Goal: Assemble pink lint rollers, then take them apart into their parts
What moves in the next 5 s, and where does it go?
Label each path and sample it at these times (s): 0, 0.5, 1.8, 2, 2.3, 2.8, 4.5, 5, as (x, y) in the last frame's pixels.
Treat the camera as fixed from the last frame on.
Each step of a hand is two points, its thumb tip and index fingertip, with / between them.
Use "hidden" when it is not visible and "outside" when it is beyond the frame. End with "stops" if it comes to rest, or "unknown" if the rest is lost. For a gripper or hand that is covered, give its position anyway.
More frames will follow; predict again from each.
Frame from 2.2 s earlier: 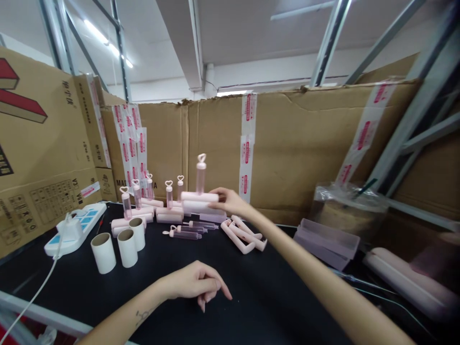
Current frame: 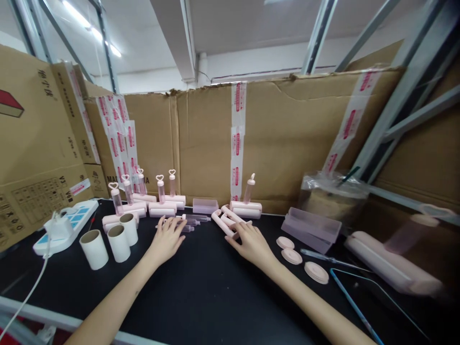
clear handle with heart loop: (184, 229) (180, 234) (198, 253) (199, 258) (199, 254) (197, 256) stops
pink roller bracket: (225, 225) (224, 238) (220, 243) (217, 248) (218, 244) (218, 253) (222, 260) (222, 260)
white adhesive roll: (119, 243) (119, 243) (119, 243) (119, 243) (119, 243) (119, 243) (202, 261) (197, 240)
pink round end cap: (285, 241) (285, 241) (285, 241) (285, 241) (285, 241) (285, 241) hidden (232, 232)
left hand: (183, 234)/(187, 222) (182, 235)/(184, 229) (205, 257)/(209, 249) (207, 260)/(212, 256) (207, 261)/(208, 244) (204, 260)/(205, 253) (192, 233)/(193, 225) (195, 234)/(197, 242)
right hand: (230, 236)/(231, 234) (229, 242)/(233, 241) (223, 258)/(223, 251) (222, 264)/(219, 254) (222, 258)/(218, 247) (219, 251)/(217, 256) unknown

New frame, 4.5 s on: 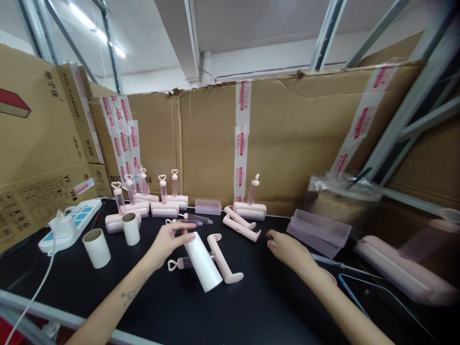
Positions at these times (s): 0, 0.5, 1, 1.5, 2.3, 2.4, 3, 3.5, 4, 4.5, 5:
white adhesive roll: (203, 263) (198, 241) (212, 247) (210, 243) (209, 244) (208, 243) (224, 263) (214, 260) (209, 237) (208, 232) (210, 232)
pink round end cap: hidden (288, 245) (288, 245) (288, 245) (288, 245) (288, 245) (288, 245) (278, 229) (272, 220) (234, 227) (231, 228)
left hand: (193, 234)/(194, 225) (196, 235)/(198, 243) (198, 233)/(203, 241) (196, 232)/(200, 239) (195, 231)/(199, 242) (195, 231)/(199, 243) (206, 237)/(217, 233) (199, 242)/(202, 227) (192, 231)/(195, 223) (193, 231)/(194, 223) (195, 235)/(195, 224)

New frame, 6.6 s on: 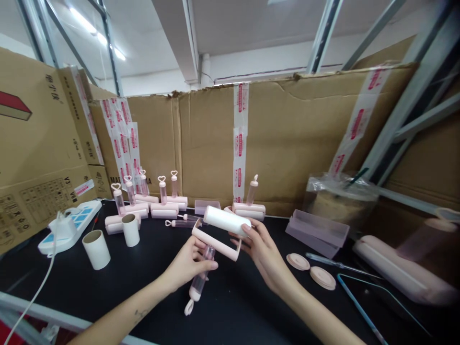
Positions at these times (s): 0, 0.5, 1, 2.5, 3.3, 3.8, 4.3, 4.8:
clear handle with heart loop: (200, 278) (211, 288) (216, 312) (210, 315) (208, 306) (214, 310) (212, 307) (210, 311)
pink roller bracket: (216, 243) (221, 249) (215, 266) (210, 269) (208, 261) stops
white adhesive roll: (227, 221) (225, 231) (212, 245) (209, 253) (206, 245) (206, 249) stops
left hand: (218, 264)/(203, 249) (223, 269)/(213, 257) (203, 239)/(205, 237) (206, 245)/(206, 245) (205, 243)/(201, 237) (207, 246)/(204, 243) (206, 246)/(204, 243) (202, 242)/(202, 238)
right hand: (246, 223)/(244, 219) (243, 230)/(241, 227) (227, 241)/(226, 234) (227, 241)/(225, 251) unknown

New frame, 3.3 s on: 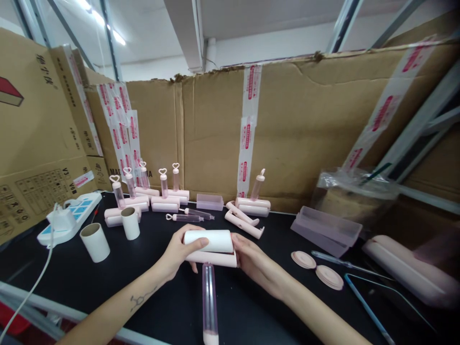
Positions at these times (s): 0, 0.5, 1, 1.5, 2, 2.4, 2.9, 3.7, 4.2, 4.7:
clear handle with heart loop: (210, 305) (215, 310) (213, 308) (211, 311) (216, 303) (215, 307) (212, 306) (215, 316) (218, 318) (212, 313)
pink roller bracket: (211, 259) (210, 262) (211, 265) (210, 263) (220, 259) (214, 262) (210, 260) (212, 269) (213, 271) (209, 266)
white adhesive roll: (208, 241) (208, 245) (208, 247) (207, 245) (221, 236) (211, 245) (207, 244) (209, 252) stops
left hand: (207, 239)/(203, 232) (209, 242)/(206, 239) (208, 242)/(206, 238) (204, 238)/(203, 234) (212, 254)/(205, 231) (206, 241)/(206, 236) (205, 238)/(203, 238) (207, 244)/(200, 246) (209, 247)/(199, 248) (207, 245)/(199, 243)

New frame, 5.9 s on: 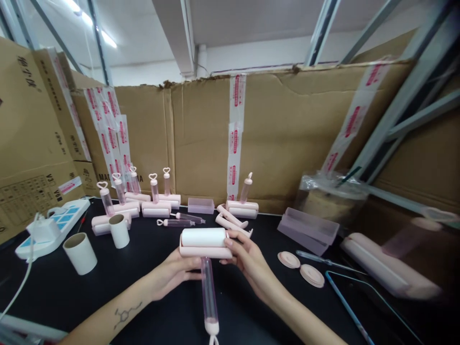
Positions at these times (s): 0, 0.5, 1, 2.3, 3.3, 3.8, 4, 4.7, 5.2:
clear handle with heart loop: (209, 297) (198, 302) (192, 307) (192, 311) (185, 298) (187, 295) (182, 279) (162, 180) (156, 196)
pink roller bracket: (206, 252) (203, 254) (203, 258) (207, 265) (201, 254) (197, 250) (193, 244) (155, 200) (144, 210)
white adhesive roll: (203, 238) (205, 238) (205, 242) (211, 253) (204, 242) (200, 237) (195, 235) (151, 209) (141, 218)
translucent purple roller cover: (310, 224) (310, 224) (308, 220) (212, 238) (205, 238) (201, 233) (196, 233) (150, 211) (139, 220)
left hand: (200, 257)/(205, 245) (200, 255)/(203, 249) (200, 257)/(203, 248) (202, 263)/(199, 246) (197, 254)/(192, 245) (194, 247)/(191, 237) (191, 241)/(191, 243) (199, 268)/(195, 258) (200, 282)/(198, 263)
right hand: (225, 237)/(223, 233) (263, 208)/(266, 201) (280, 194)/(283, 187) (226, 237)/(222, 224) (218, 244)/(215, 232) (219, 253)/(215, 222) (222, 255)/(201, 244) (162, 212)/(164, 201) (153, 214)/(153, 208)

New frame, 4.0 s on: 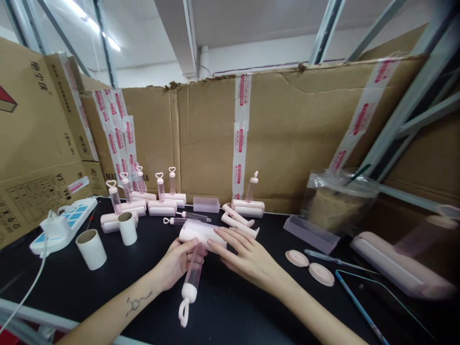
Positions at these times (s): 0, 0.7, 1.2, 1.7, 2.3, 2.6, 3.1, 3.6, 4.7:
clear handle with heart loop: (193, 275) (169, 179) (162, 195) (152, 198) stops
pink roller bracket: (202, 241) (162, 199) (151, 209) (153, 213) stops
white adhesive roll: (203, 233) (158, 208) (147, 217) (152, 221) stops
translucent purple roller cover: (204, 230) (157, 210) (146, 219) (151, 223) stops
clear handle with heart loop: (179, 220) (179, 220) (179, 220) (179, 220) (179, 220) (198, 222) (194, 228) (213, 238) (207, 245)
pink roller bracket: (240, 226) (240, 226) (240, 226) (240, 226) (240, 226) (238, 224) (238, 229) (235, 232) (224, 244)
left hand: (198, 239)/(198, 242) (208, 266)/(203, 255) (209, 279)/(206, 261) (211, 285)/(207, 269) (206, 263)/(204, 262) (193, 233)/(198, 221) (195, 230)/(198, 225) (206, 244)/(211, 232) (211, 259)/(210, 247)
right hand: (229, 253)/(209, 242) (168, 211)/(170, 200) (159, 214)/(159, 207) (164, 216)/(165, 208) (233, 214)/(232, 217) (246, 230)/(244, 227) (242, 229)/(240, 232) (237, 235)/(233, 218) (224, 254)/(219, 235)

